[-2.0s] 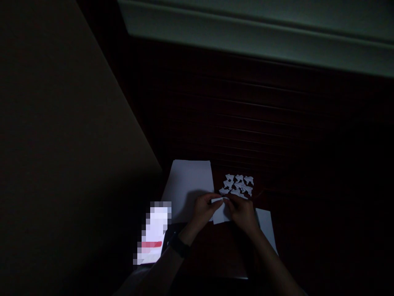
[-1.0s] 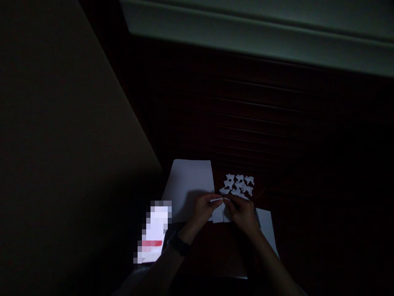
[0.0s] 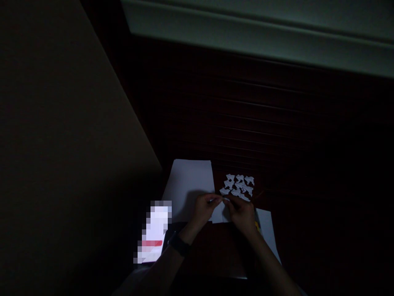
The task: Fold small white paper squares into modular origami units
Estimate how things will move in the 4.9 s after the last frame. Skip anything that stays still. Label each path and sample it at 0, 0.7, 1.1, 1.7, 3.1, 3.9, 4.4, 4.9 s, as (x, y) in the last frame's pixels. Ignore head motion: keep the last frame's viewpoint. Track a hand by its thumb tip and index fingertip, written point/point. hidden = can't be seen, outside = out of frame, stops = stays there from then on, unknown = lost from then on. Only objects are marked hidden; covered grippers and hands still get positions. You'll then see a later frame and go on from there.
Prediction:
small white paper square: (221, 211) (222, 212) (222, 212) (220, 212) (217, 228) (219, 217) (218, 220) (207, 204)
left hand: (221, 199)/(223, 198) (221, 199)/(223, 200) (220, 199)/(223, 199) (220, 199)/(221, 199) (223, 208)/(221, 212) (221, 201)/(221, 207) (222, 202)/(223, 207) (208, 188)/(208, 193)
right hand: (228, 201)/(225, 197) (228, 200)/(226, 202) (227, 201)/(227, 205) (225, 204)/(228, 213) (219, 216)/(227, 225) (223, 207)/(230, 217) (222, 210)/(230, 219) (232, 205)/(231, 214)

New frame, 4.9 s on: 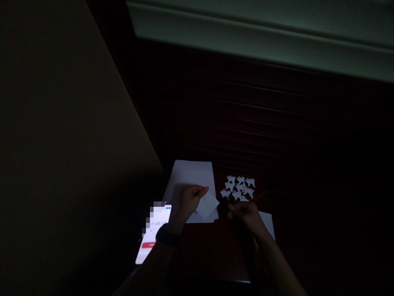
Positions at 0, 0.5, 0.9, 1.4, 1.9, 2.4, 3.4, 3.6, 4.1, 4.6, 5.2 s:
small white paper square: (206, 205) (216, 220) (211, 213) (222, 209) (229, 220) (239, 206) (216, 207) (220, 204) (225, 202) (226, 204) (225, 207)
left hand: (207, 188)/(207, 193) (220, 202)/(220, 206) (212, 195)/(211, 198) (220, 199)/(221, 199) (224, 208)/(226, 210) (220, 203)/(222, 206) (214, 194)/(213, 202) (214, 192)/(215, 197) (218, 201)/(219, 198) (222, 207)/(222, 200) (224, 205)/(223, 208)
right hand: (231, 206)/(229, 214) (223, 209)/(223, 216) (227, 213)/(225, 219) (230, 198)/(229, 203) (230, 202)/(230, 207) (244, 193)/(243, 197) (240, 203)/(237, 207) (234, 204)/(232, 194) (234, 204)/(231, 198) (232, 204)/(231, 199) (230, 203)/(230, 208)

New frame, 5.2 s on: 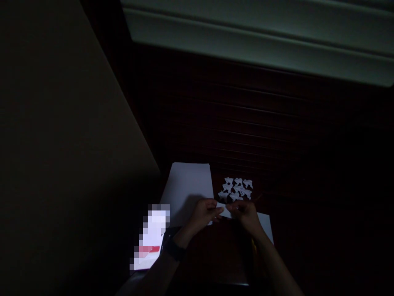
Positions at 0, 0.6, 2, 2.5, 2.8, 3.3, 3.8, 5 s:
small white paper square: (224, 210) (222, 217) (222, 204) (218, 205) (217, 203) (221, 200) (221, 202) (219, 219)
left hand: (224, 209)/(223, 211) (221, 204)/(221, 210) (221, 202)/(223, 207) (222, 203)/(222, 202) (219, 200)/(220, 198) (219, 202)/(218, 193) (219, 202)/(218, 194) (220, 204)/(219, 199)
right hand: (229, 206)/(229, 211) (224, 213)/(225, 224) (229, 202)/(228, 200) (223, 215)/(219, 199) (222, 215)/(218, 199) (231, 202)/(226, 197) (232, 201)/(228, 195) (231, 202)/(232, 209)

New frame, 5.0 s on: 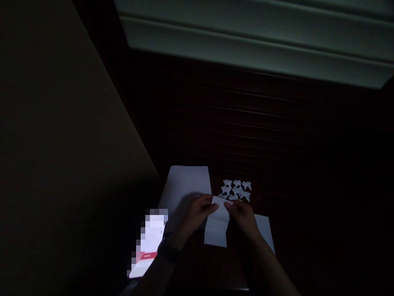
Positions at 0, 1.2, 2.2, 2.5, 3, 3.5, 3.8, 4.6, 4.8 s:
small white paper square: (217, 221) (229, 218) (232, 225) (234, 226) (227, 205) (214, 209) (213, 214) (217, 218) (218, 218)
left hand: (217, 207)/(217, 201) (215, 204)/(214, 206) (215, 212)/(217, 211) (214, 214)/(218, 209) (214, 199)/(217, 199) (212, 201)/(213, 200) (214, 202)/(214, 202) (217, 211)/(222, 206) (218, 211)/(222, 205)
right hand: (229, 204)/(230, 211) (233, 214)/(229, 213) (235, 219)/(228, 211) (236, 217)/(230, 212) (235, 204)/(228, 196) (225, 212)/(217, 202) (223, 215)/(221, 198) (228, 207)/(227, 209) (228, 206)/(227, 207)

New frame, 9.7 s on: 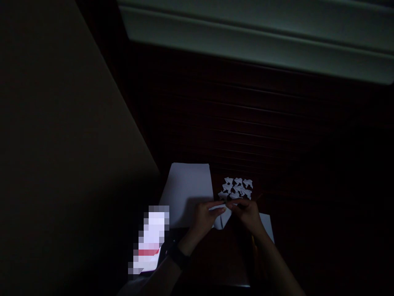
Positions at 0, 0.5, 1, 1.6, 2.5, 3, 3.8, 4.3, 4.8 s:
right hand: (230, 204)/(228, 204) (231, 204)/(228, 203) (232, 204)/(232, 205) (234, 205)/(234, 204) (240, 200)/(240, 200) (233, 202)/(234, 202) (235, 201)/(235, 200) (235, 199)/(235, 201) (229, 203)/(230, 209)

